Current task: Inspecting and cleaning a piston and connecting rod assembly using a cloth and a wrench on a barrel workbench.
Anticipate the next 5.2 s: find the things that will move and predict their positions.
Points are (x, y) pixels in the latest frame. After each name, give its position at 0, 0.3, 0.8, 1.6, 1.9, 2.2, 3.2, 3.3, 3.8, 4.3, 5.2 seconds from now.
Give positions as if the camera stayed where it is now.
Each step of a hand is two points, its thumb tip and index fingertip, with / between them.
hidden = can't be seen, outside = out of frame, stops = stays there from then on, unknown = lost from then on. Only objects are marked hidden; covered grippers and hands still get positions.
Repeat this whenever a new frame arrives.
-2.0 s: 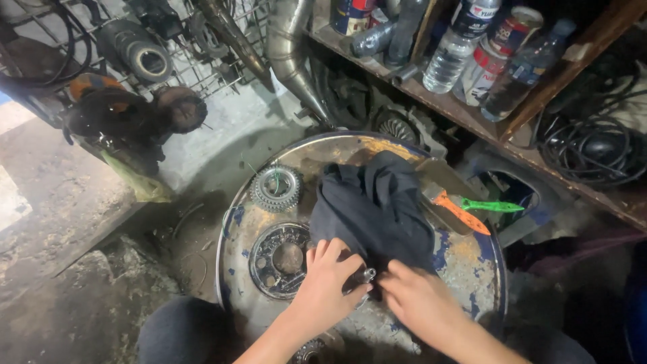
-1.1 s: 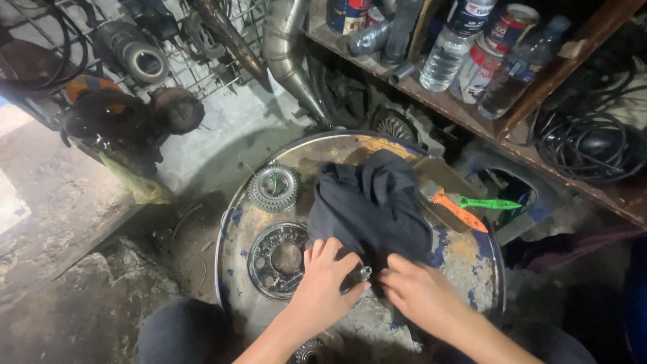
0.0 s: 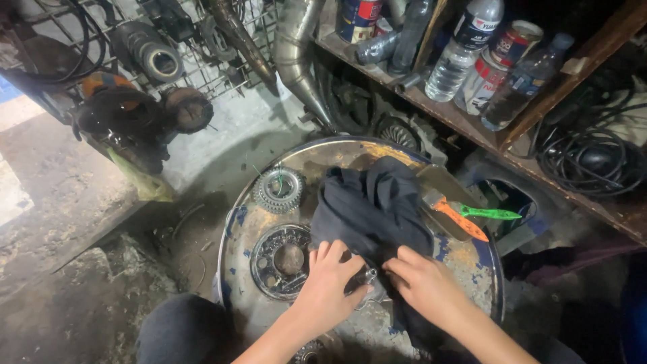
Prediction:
right hand: (395, 279)/(389, 271) (391, 271)/(388, 266) (384, 272)/(385, 266) (389, 276)/(383, 261) (385, 278)/(390, 280) (386, 276)/(386, 278) (425, 244)/(425, 234) (411, 256)/(415, 241) (422, 277)/(438, 278) (384, 290)/(383, 287) (387, 300)/(392, 298)

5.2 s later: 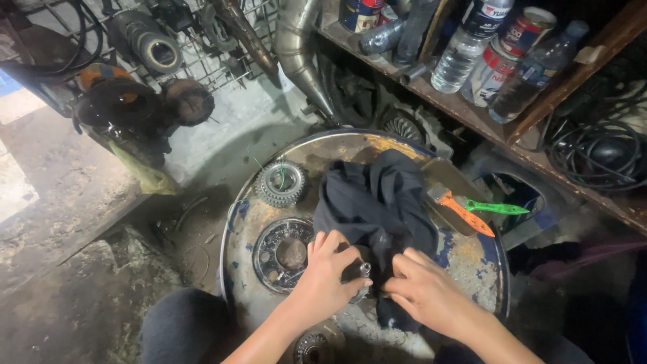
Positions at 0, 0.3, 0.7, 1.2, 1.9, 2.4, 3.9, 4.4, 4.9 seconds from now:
right hand: (389, 295)/(395, 294) (393, 289)/(398, 287) (392, 294)/(398, 294) (392, 284)/(394, 282) (394, 282)/(396, 285) (391, 293)/(392, 288) (388, 290)/(388, 287) (392, 282)/(395, 278) (387, 294)/(388, 288)

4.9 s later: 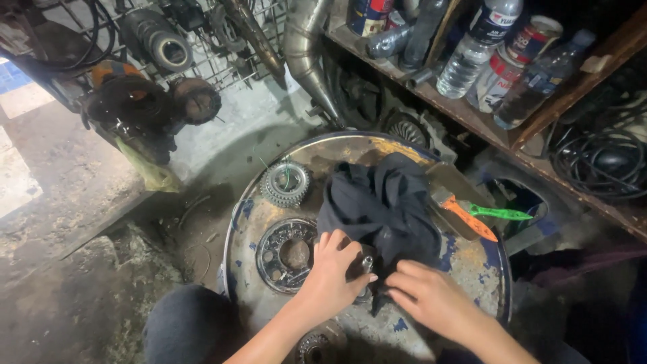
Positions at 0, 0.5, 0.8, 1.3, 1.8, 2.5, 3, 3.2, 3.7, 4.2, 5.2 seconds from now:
left hand: (372, 277)/(360, 262) (374, 281)/(363, 265) (373, 279)/(359, 265) (372, 277)/(358, 264) (373, 276)/(359, 263) (374, 280)/(359, 266) (374, 281)/(361, 270) (376, 283)/(357, 274) stops
right hand: (390, 295)/(390, 290) (397, 285)/(394, 278) (395, 281)/(398, 277) (389, 290)/(390, 288) (396, 282)/(398, 278) (393, 294)/(392, 289) (392, 291)/(393, 289) (389, 297)/(388, 294) (399, 285)/(399, 282) (395, 296)/(396, 292) (399, 284)/(398, 283)

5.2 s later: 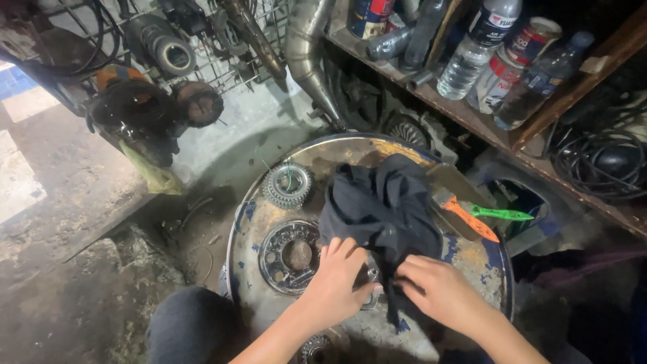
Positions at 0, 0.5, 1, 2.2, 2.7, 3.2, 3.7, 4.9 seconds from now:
right hand: (400, 284)/(400, 283) (402, 289)/(401, 286) (407, 292)/(410, 293) (414, 273)/(413, 269) (406, 276)/(404, 263) (407, 274)/(410, 276) (402, 281)/(420, 285) (408, 290)/(410, 296)

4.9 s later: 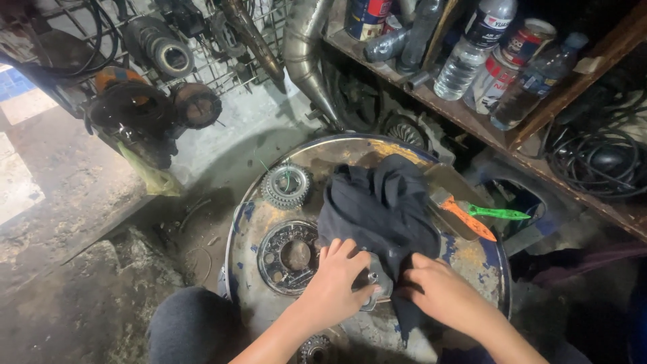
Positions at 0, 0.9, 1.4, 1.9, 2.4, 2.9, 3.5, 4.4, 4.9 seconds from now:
left hand: (376, 288)/(362, 276) (378, 290)/(365, 276) (376, 286)/(363, 273) (373, 286)/(362, 274) (376, 285)/(362, 269) (370, 275)/(354, 262) (374, 277)/(362, 264) (376, 279)/(358, 270) (369, 276)/(354, 266)
right hand: (406, 291)/(408, 296) (411, 300)/(423, 306) (413, 293)/(420, 303) (414, 290)/(417, 294) (432, 271)/(436, 281) (423, 304)/(420, 297) (428, 298)/(417, 283) (436, 300)/(448, 306) (433, 299)/(453, 308)

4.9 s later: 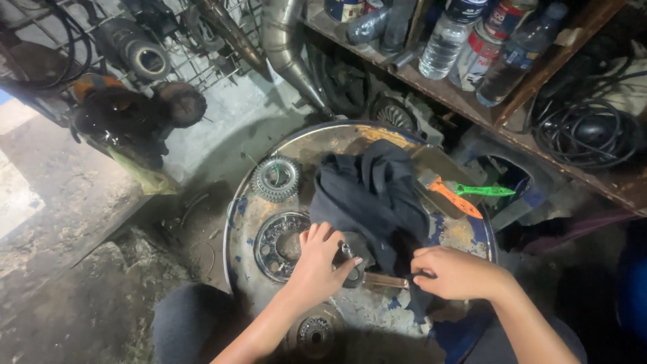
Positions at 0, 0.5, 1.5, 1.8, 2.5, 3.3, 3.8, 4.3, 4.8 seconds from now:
metal crankshaft with connecting rod: (348, 259) (345, 259) (357, 262) (357, 262) (358, 262) (357, 258) (362, 258) stops
left hand: (357, 261)/(341, 253) (353, 259)/(337, 253) (366, 267)/(354, 256) (364, 265)/(353, 254) (366, 268)/(348, 262) (363, 261)/(353, 252) (366, 266)/(355, 254) (371, 265)/(356, 253) (371, 264)/(354, 253)
right hand: (416, 279)/(435, 286) (417, 256)/(424, 265) (397, 261)/(378, 237) (397, 265)/(387, 248) (413, 282)/(412, 271) (413, 267)/(430, 261) (423, 256)/(423, 249) (417, 255)/(419, 250) (409, 226)/(422, 226)

